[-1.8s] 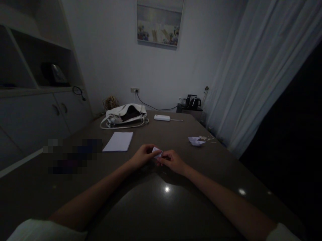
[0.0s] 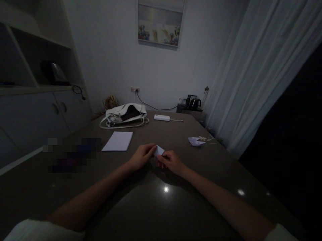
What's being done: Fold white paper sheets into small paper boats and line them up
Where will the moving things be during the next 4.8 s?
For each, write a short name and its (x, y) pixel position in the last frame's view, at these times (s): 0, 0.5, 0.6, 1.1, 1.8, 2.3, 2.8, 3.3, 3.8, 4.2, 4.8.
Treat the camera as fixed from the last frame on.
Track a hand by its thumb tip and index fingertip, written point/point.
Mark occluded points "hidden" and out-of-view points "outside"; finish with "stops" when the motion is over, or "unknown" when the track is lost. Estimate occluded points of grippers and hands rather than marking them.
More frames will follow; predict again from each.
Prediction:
left hand: (158, 147)/(156, 155) (158, 153)/(158, 155) (159, 153)/(158, 153) (158, 152)/(158, 153) (154, 143)/(152, 144) (154, 145)/(156, 144) (158, 157)/(159, 152) (157, 152)/(153, 151) (153, 157)/(153, 157) (153, 161)/(153, 159) (156, 156)/(150, 154)
right hand: (157, 156)/(158, 163) (160, 152)/(160, 153) (160, 152)/(160, 153) (161, 151)/(160, 152) (165, 147)/(164, 147) (166, 145)/(167, 147) (166, 147)/(166, 148) (168, 144)/(169, 145) (159, 158)/(158, 143) (159, 160)/(159, 157) (161, 154)/(164, 156)

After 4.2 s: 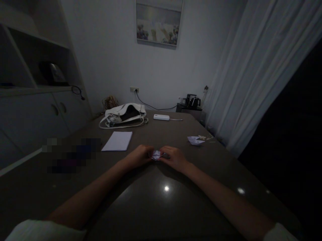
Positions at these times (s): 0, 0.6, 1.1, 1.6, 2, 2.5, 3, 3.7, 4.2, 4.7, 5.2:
left hand: (153, 159)/(153, 158) (155, 155)/(149, 153) (157, 152)/(150, 151) (158, 151)/(157, 151) (157, 157)/(156, 158) (159, 159)/(158, 156) (159, 154)/(158, 154) (160, 155)/(157, 156) (162, 154)/(158, 159) (162, 155)/(157, 161) (162, 156)/(160, 161)
right hand: (159, 159)/(159, 156) (160, 153)/(163, 154) (161, 151)/(164, 153) (159, 157)/(159, 156) (158, 160)/(158, 159) (159, 156)/(158, 151) (158, 153)/(159, 153) (159, 152)/(159, 156) (161, 148)/(162, 156) (165, 144)/(169, 157) (160, 149)/(165, 161)

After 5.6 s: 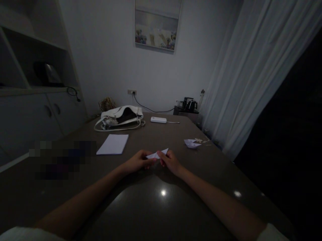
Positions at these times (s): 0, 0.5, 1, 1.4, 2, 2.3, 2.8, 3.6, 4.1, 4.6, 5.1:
folded white paper boat: (157, 155) (159, 156) (159, 157) (160, 155) (161, 155) (159, 150) (155, 161) (155, 160) (155, 155) stops
left hand: (157, 160)/(155, 165) (157, 162)/(156, 167) (158, 160)/(154, 166) (158, 156)/(153, 166) (156, 155)/(153, 167) (155, 152)/(153, 164) (158, 167)/(158, 168) (157, 159)/(154, 166) (155, 154)/(152, 160) stops
right hand: (158, 151)/(161, 163) (155, 156)/(158, 165) (164, 146)/(165, 161) (166, 145)/(166, 159) (169, 142)/(169, 154) (167, 144)/(165, 152) (154, 159)/(158, 169) (157, 153)/(159, 164) (154, 158)/(153, 161) stops

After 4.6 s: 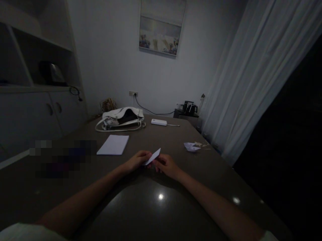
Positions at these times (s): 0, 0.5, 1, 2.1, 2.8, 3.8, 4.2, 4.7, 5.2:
left hand: (154, 155)/(152, 163) (154, 156)/(152, 163) (155, 157)/(152, 165) (155, 156)/(156, 163) (155, 155)/(154, 161) (154, 156)/(154, 155) (154, 156)/(153, 156) (154, 157)/(154, 156) (155, 159)/(157, 156)
right hand: (153, 162)/(151, 163) (153, 162)/(151, 164) (153, 163)/(153, 165) (155, 160)/(152, 160) (157, 154)/(155, 159) (156, 156)/(155, 160) stops

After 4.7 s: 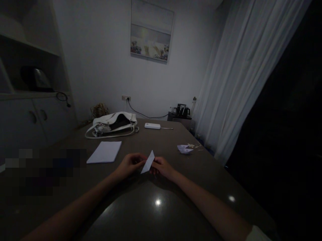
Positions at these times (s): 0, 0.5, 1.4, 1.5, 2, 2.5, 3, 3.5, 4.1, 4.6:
left hand: (147, 162)/(147, 161) (148, 164)/(150, 161) (148, 169)/(152, 165) (149, 171)/(152, 165) (148, 170)/(150, 167) (146, 167)/(149, 164) (145, 167)/(151, 162) (146, 169)/(152, 166) (145, 161)/(146, 161) (146, 162)/(147, 163)
right hand: (148, 161)/(147, 166) (149, 161)/(146, 167) (146, 166)/(147, 169) (146, 166)/(147, 169) (146, 168)/(146, 169) (147, 165)/(144, 171) (147, 165)/(147, 164) (150, 166)/(151, 160) (152, 159)/(151, 161) (151, 162)/(152, 164)

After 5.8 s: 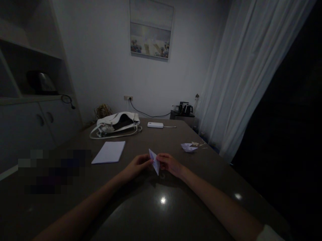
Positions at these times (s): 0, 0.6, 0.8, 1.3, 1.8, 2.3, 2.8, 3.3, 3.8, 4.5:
folded white paper boat: (154, 162) (153, 162) (153, 162) (153, 162) (153, 161) (152, 161) (153, 162) (152, 161) (152, 164) (166, 157)
right hand: (156, 158)/(157, 162) (155, 161)/(153, 163) (155, 161)/(153, 163) (156, 162)/(152, 163) (155, 162)/(153, 164) (155, 162)/(152, 163) (154, 164)/(151, 164) (154, 159)/(152, 162) (158, 156)/(158, 157) (173, 151)/(174, 153)

